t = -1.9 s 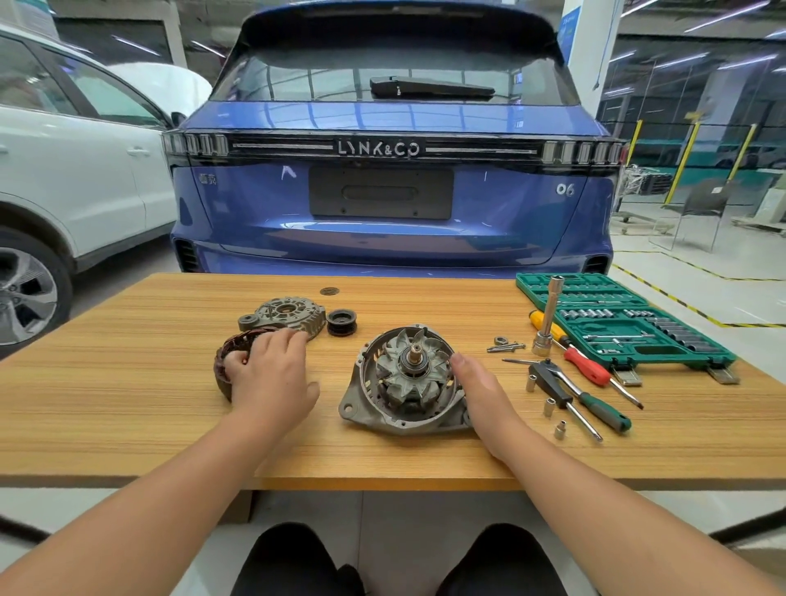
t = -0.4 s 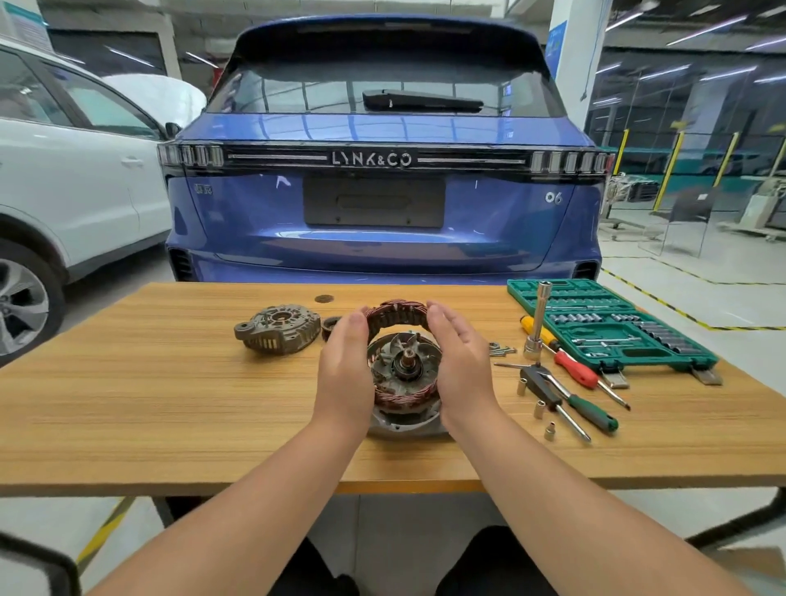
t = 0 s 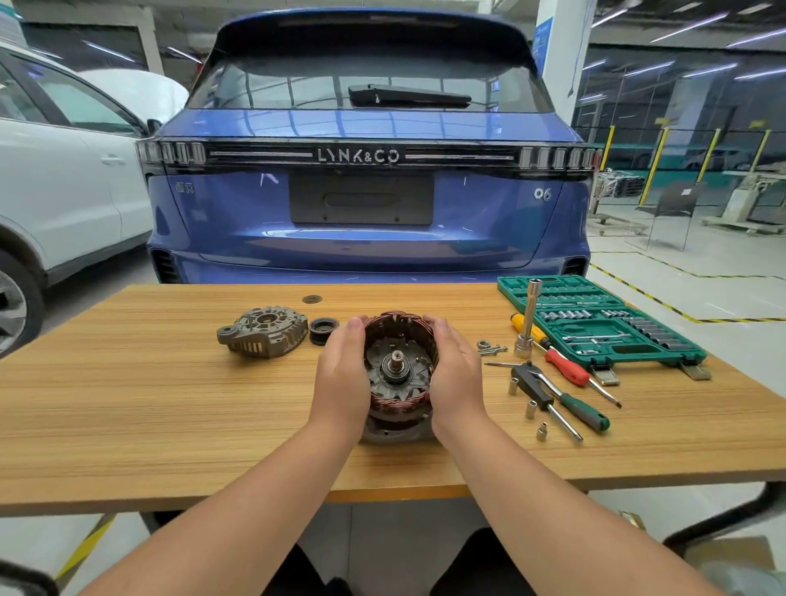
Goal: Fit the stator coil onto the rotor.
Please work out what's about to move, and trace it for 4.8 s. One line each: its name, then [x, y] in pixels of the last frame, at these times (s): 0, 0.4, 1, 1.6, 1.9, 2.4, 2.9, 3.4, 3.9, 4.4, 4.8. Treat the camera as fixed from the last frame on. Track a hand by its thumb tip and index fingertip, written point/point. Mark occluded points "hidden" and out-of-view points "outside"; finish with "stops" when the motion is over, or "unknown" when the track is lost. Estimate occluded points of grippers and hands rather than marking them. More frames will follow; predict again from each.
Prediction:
copper-wound stator ring: [400, 361] [399, 373] [393, 373] [394, 373] [393, 381] stops
vented grey end cover: [265, 332] [265, 332] [265, 332] [265, 332] [265, 332] [265, 332] [265, 332] [265, 332] [265, 332] [273, 329] [266, 298]
left hand: [355, 314]/[370, 312] [363, 322]/[384, 322] [346, 332]/[356, 330] [352, 326]/[357, 334] [326, 322]/[343, 342] [350, 330]/[367, 353] [358, 332]/[364, 364] [350, 329]/[364, 363] [232, 324]/[231, 352] [236, 329]/[246, 334] [228, 324]/[248, 323]
right hand: [439, 317]/[415, 315] [441, 323]/[421, 317] [435, 320]/[417, 321] [426, 320]/[424, 308] [458, 323]/[446, 326] [432, 334]/[410, 344] [418, 337]/[404, 364] [421, 337]/[405, 359] [447, 340]/[423, 378] [447, 339]/[421, 365] [452, 340]/[420, 368]

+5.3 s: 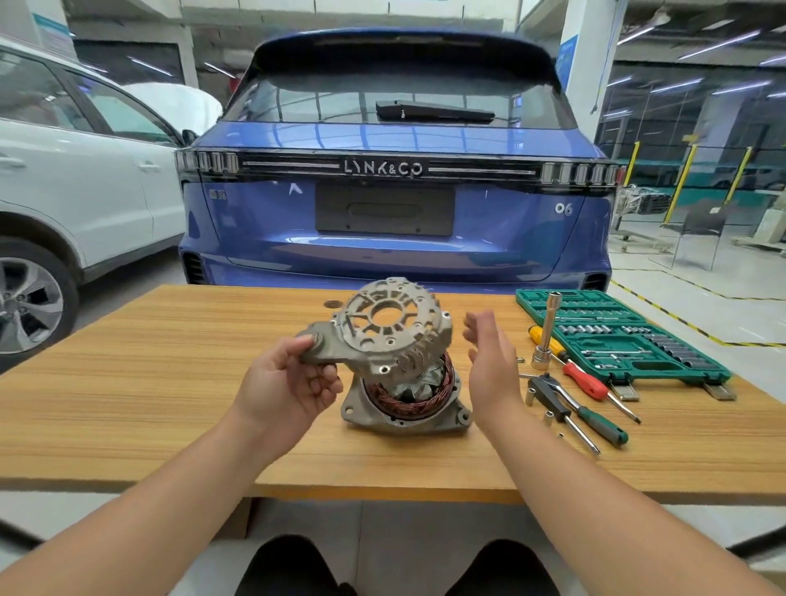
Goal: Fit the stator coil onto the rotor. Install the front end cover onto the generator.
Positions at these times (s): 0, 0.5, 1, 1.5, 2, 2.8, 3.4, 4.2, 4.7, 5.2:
vented grey end cover: [387, 328] [394, 364] [398, 371] [393, 367] [398, 370] stops
generator housing with rotor: [407, 413] [407, 413] [407, 413] [407, 413] [407, 413] [442, 413] [448, 414] [440, 415] [424, 410] [423, 406]
left hand: [314, 341]/[336, 348] [341, 374]/[354, 378] [351, 376]/[372, 377] [378, 382]/[347, 345] [387, 390]/[362, 345] [402, 437]/[390, 393] [403, 434]/[390, 388] [400, 433]/[387, 391] [369, 342]/[371, 361] [387, 374]/[387, 374]
right hand: [485, 308]/[462, 314] [431, 321]/[428, 312] [433, 331]/[431, 320] [425, 328]/[417, 320] [431, 331]/[428, 324] [455, 354]/[435, 356] [462, 353]/[439, 343] [454, 358]/[439, 349] [434, 345]/[423, 368] [423, 361]/[415, 365]

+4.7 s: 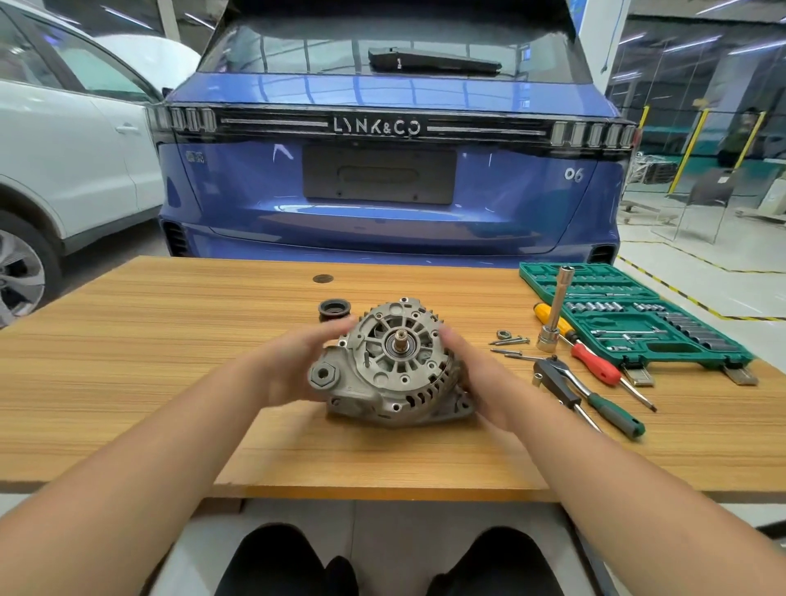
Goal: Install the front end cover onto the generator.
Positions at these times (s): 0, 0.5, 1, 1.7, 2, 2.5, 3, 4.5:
vented grey end cover: [388, 356] [392, 359] [404, 391] [398, 378] [399, 371] [402, 377] [417, 380] [401, 394]
generator housing with rotor: [420, 414] [421, 411] [430, 336] [405, 317] [405, 312] [405, 317] [428, 331] [437, 353]
left hand: [358, 325]/[362, 345] [378, 361]/[380, 360] [384, 403]/[394, 332] [370, 402]/[386, 307] [372, 395]/[390, 300] [385, 401]/[394, 305] [393, 408]/[416, 300] [371, 395]/[410, 319]
right hand: [432, 329]/[420, 352] [420, 347]/[411, 349] [440, 404]/[421, 346] [429, 406]/[415, 318] [433, 397]/[418, 310] [427, 394]/[407, 297] [429, 414]/[429, 306] [407, 440]/[445, 354]

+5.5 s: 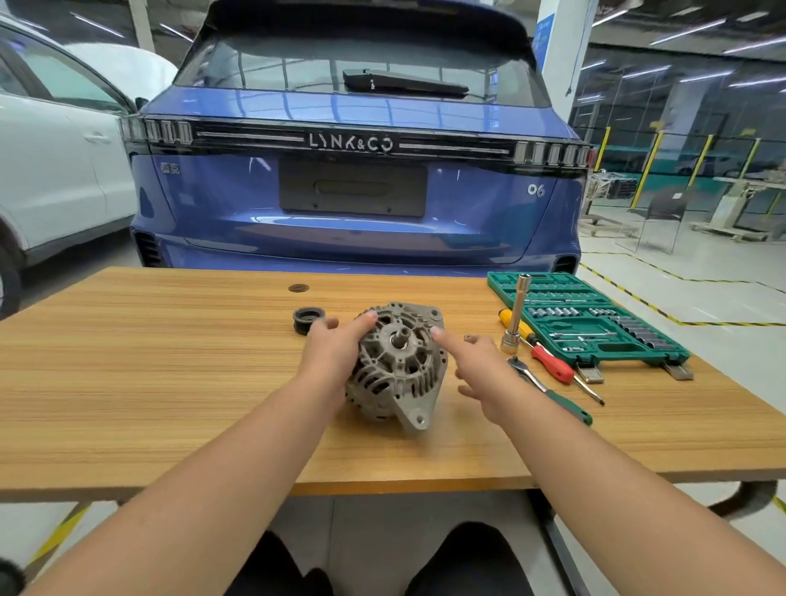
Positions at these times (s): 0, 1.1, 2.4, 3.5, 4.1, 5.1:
generator housing with rotor: [400, 359] [384, 355] [381, 358] [387, 364] [383, 359] [385, 358]
black pulley: [308, 320] [308, 320] [303, 315] [380, 323] [382, 330] [381, 331]
left hand: [376, 310]/[341, 320] [362, 322]/[366, 329] [317, 311]/[306, 320] [397, 351]/[366, 307] [373, 320]/[345, 318] [363, 351]/[337, 331]
right hand: [429, 325]/[461, 338] [404, 335]/[419, 327] [420, 334]/[415, 334] [419, 335]/[415, 339] [408, 320]/[417, 329] [459, 300]/[458, 311]

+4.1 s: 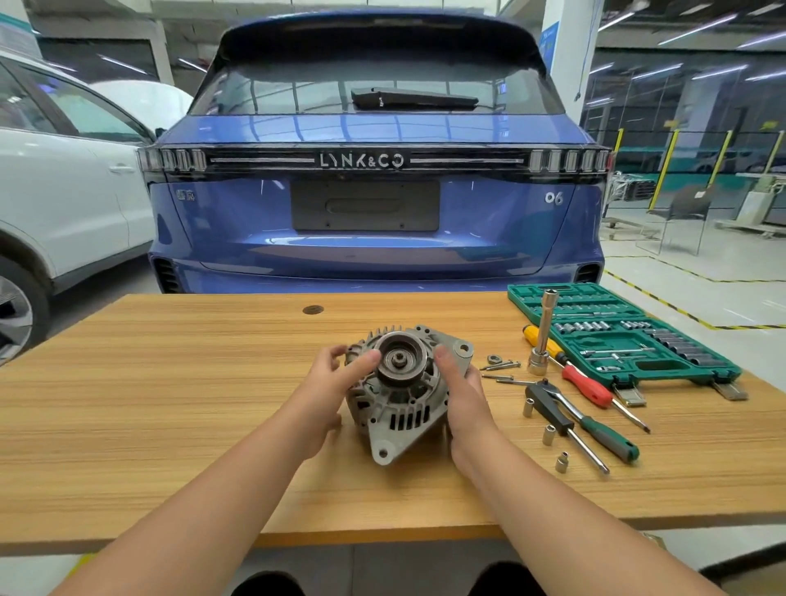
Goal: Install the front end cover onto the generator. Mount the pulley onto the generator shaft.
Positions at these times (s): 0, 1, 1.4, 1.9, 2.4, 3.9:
steel shaft nut: [494, 359] hidden hidden hidden [410, 311] hidden
left hand: [391, 350]/[360, 345] [382, 383]/[353, 359] stops
right hand: [429, 349]/[438, 354] [482, 322]/[481, 333] [489, 351]/[489, 354] [492, 356]/[489, 353] [416, 307]/[402, 302] [388, 353]/[420, 354]

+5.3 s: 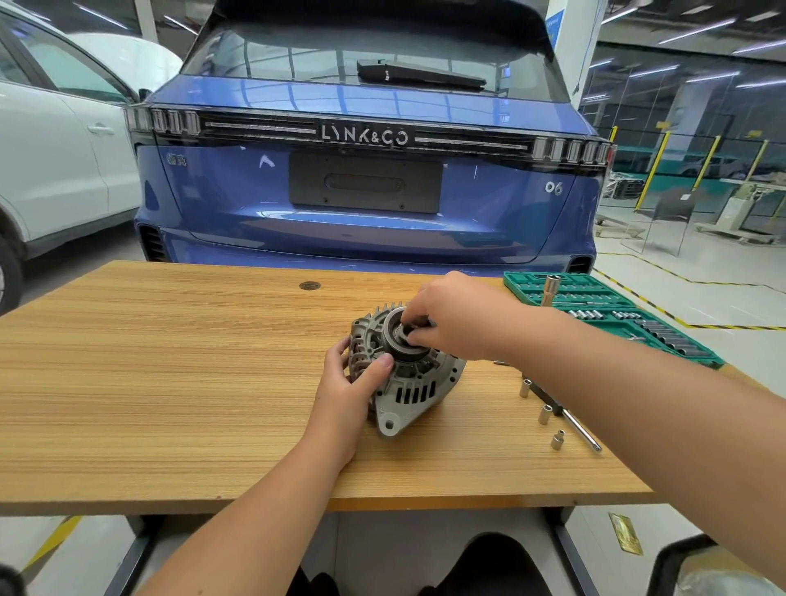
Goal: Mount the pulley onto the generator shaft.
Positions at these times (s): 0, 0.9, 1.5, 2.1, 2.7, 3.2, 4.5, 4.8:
socket with extension bar: [549, 292] [549, 292] [549, 292] [549, 292] [549, 292] [549, 292] [535, 290] [470, 271]
right hand: [407, 329]/[405, 327] [403, 322]/[423, 332] [403, 329]/[414, 329] [400, 330]/[391, 323] [392, 330]/[435, 327] [387, 329]/[432, 330] [545, 262]/[546, 266] [475, 227]/[491, 233]

